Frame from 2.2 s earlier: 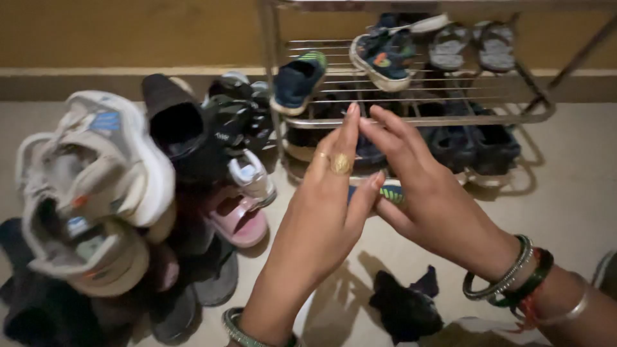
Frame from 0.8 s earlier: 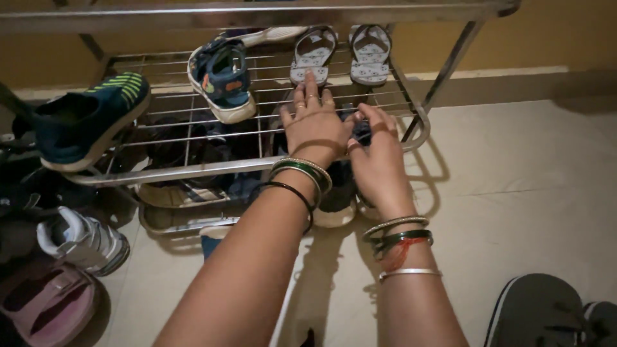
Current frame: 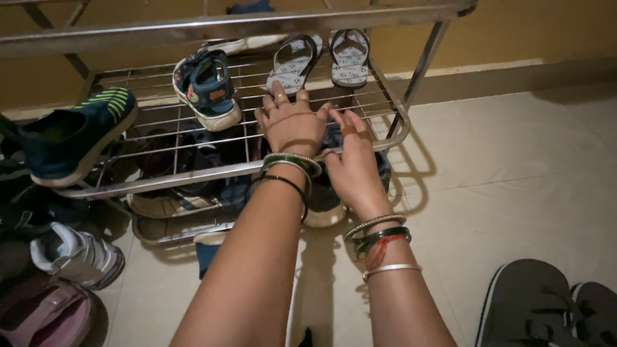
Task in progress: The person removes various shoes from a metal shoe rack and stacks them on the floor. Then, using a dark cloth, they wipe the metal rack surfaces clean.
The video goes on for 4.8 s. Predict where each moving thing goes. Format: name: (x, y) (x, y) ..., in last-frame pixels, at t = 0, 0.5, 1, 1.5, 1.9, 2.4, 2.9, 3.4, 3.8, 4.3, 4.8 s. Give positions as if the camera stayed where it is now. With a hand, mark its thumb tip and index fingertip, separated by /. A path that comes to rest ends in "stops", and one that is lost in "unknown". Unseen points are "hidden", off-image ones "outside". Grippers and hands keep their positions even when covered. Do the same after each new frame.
grey patterned child's flip-flop: (294, 64) (299, 68) (310, 118) (164, 159) outside outside outside outside stops
left hand: (325, 108)/(300, 90) (306, 102)/(279, 76) (329, 156)/(299, 123) (176, 211)/(126, 169) outside outside outside outside (39, 344)/(66, 248) (330, 186)/(332, 152) (369, 127)/(377, 91)
right hand: (331, 152)/(335, 111) (327, 155)/(330, 112) (327, 161)/(313, 121) (214, 209)/(174, 170) outside outside outside outside (137, 281)/(131, 195) (360, 126)/(373, 94) (380, 132)/(394, 101)

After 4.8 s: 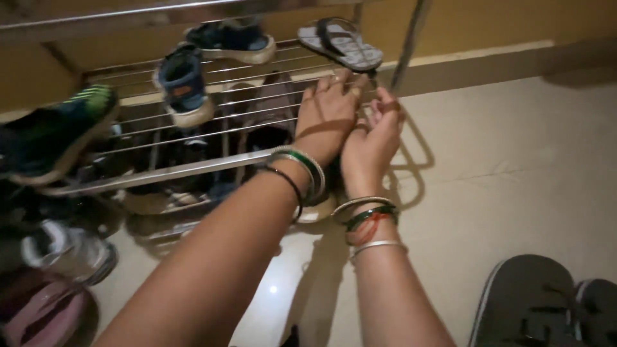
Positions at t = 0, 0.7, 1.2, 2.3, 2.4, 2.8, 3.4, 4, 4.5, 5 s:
grey patterned child's flip-flop: (340, 46) (346, 46) (335, 81) outside outside outside outside outside stops
left hand: (353, 118)/(361, 78) (364, 80)/(361, 55) (340, 135)/(336, 102) outside outside outside outside outside outside outside
right hand: (363, 123)/(378, 88) (369, 115)/(392, 94) (352, 108)/(371, 92) outside outside outside outside outside outside outside

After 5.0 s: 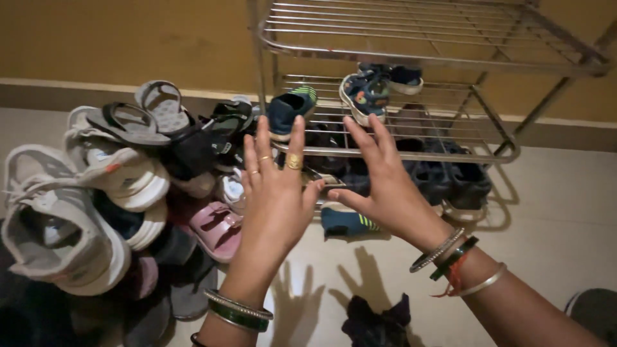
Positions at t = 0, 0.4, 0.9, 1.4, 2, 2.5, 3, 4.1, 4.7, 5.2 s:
blue child's sandal with white sole: (364, 97) (364, 97) (367, 86) (412, 123) (332, 163) (279, 143) (68, 151) (78, 188) stops
blue slip-on shoe with green stripes: (290, 111) (290, 111) (290, 111) (290, 111) (290, 111) (290, 111) (290, 111) (290, 111) (290, 111) (315, 109)
left hand: (321, 185)/(299, 120) (361, 198)/(358, 149) (386, 124)/(387, 82) (408, 148)/(394, 118) (346, 214)/(317, 150) (284, 208)/(267, 171) (112, 198)/(66, 183) (345, 194)/(331, 142) (369, 167)/(365, 127) (302, 129)/(302, 107)
right hand: (330, 198)/(348, 117) (378, 180)/(407, 125) (410, 151)/(425, 114) (408, 163)/(422, 111) (343, 216)/(339, 169) (295, 238)/(284, 172) (157, 249)/(104, 199) (341, 203)/(329, 153) (385, 164)/(390, 121) (388, 165)/(393, 123)

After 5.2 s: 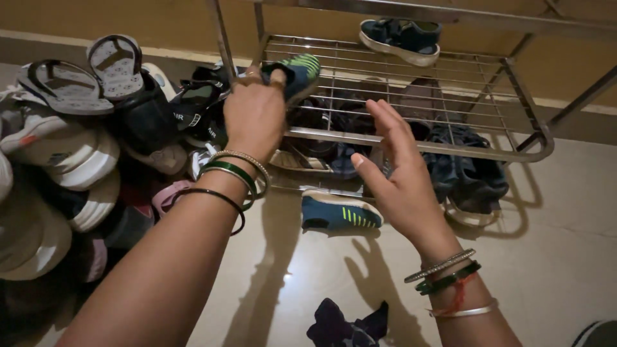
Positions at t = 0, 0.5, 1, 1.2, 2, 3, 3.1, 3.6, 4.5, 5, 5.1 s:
blue slip-on shoe with green stripes: (287, 80) (324, 139) (238, 147) (181, 124) outside hidden hidden hidden hidden hidden hidden
blue child's sandal with white sole: (400, 41) (400, 41) (400, 41) (400, 41) (400, 41) (400, 41) (400, 41) (409, 39) (448, 85) (427, 108) (415, 111)
left hand: (271, 104)/(273, 77) (335, 179)/(324, 153) (248, 224)/(237, 202) (207, 203)/(189, 186) (51, 150)/(20, 115) (366, 231)/(366, 180) (388, 212)/(387, 170) (441, 77)/(437, 46) (456, 89)/(434, 73) (410, 140)/(408, 111) (402, 150)/(399, 114)
right hand: (357, 160)/(370, 104) (325, 198)/(335, 129) (265, 239)/(259, 185) (225, 218)/(215, 163) (59, 163)/(25, 105) (417, 149)/(448, 97) (434, 140)/(464, 90) (449, 141)/(468, 106) (450, 136)/(484, 93) (416, 160)/(454, 79) (406, 164)/(437, 85)

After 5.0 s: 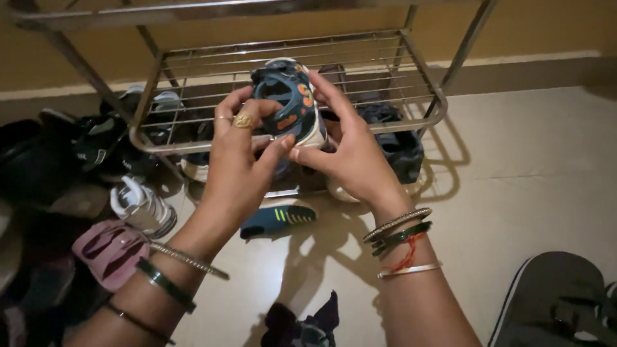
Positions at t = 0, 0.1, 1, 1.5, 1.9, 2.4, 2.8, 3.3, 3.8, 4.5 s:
blue child's sandal with white sole: (288, 104) (273, 110) outside outside outside outside outside outside outside hidden
left hand: (287, 137)/(278, 109) (277, 148)/(265, 115) (50, 247)/(28, 230) outside outside outside (26, 274)/outside outside (130, 240)/(80, 185) (312, 251)/(296, 212)
right hand: (291, 156)/(311, 72) (279, 162)/(292, 80) (63, 275)/(3, 210) outside outside (17, 195)/outside (33, 204)/outside (55, 238)/outside (140, 251)/(87, 150) (324, 226)/(333, 177)

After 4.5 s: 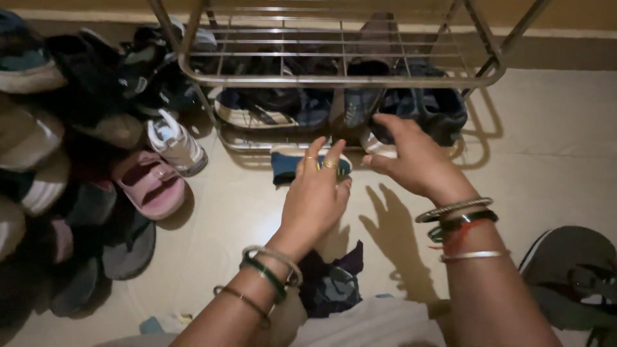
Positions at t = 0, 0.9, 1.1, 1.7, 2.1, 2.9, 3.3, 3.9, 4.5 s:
blue slip-on shoe with green stripes: (307, 168) (317, 190) (324, 184) (225, 175) (210, 187) (179, 225) (170, 227) stops
left hand: (348, 184)/(335, 144) (295, 170)/(290, 152) (276, 192)/(275, 173) (257, 201)/(259, 168) (225, 218)/(215, 196) (179, 185)/(178, 183) (165, 162)/(162, 155) (226, 148)/(230, 135) (243, 150)/(247, 132)
right hand: (364, 161)/(379, 113) (292, 211)/(283, 155) (292, 229)/(280, 176) (273, 238)/(267, 186) (237, 240)/(226, 194) (228, 230)/(211, 191) (320, 185)/(324, 144) (302, 176)/(301, 135) (321, 175)/(322, 133)

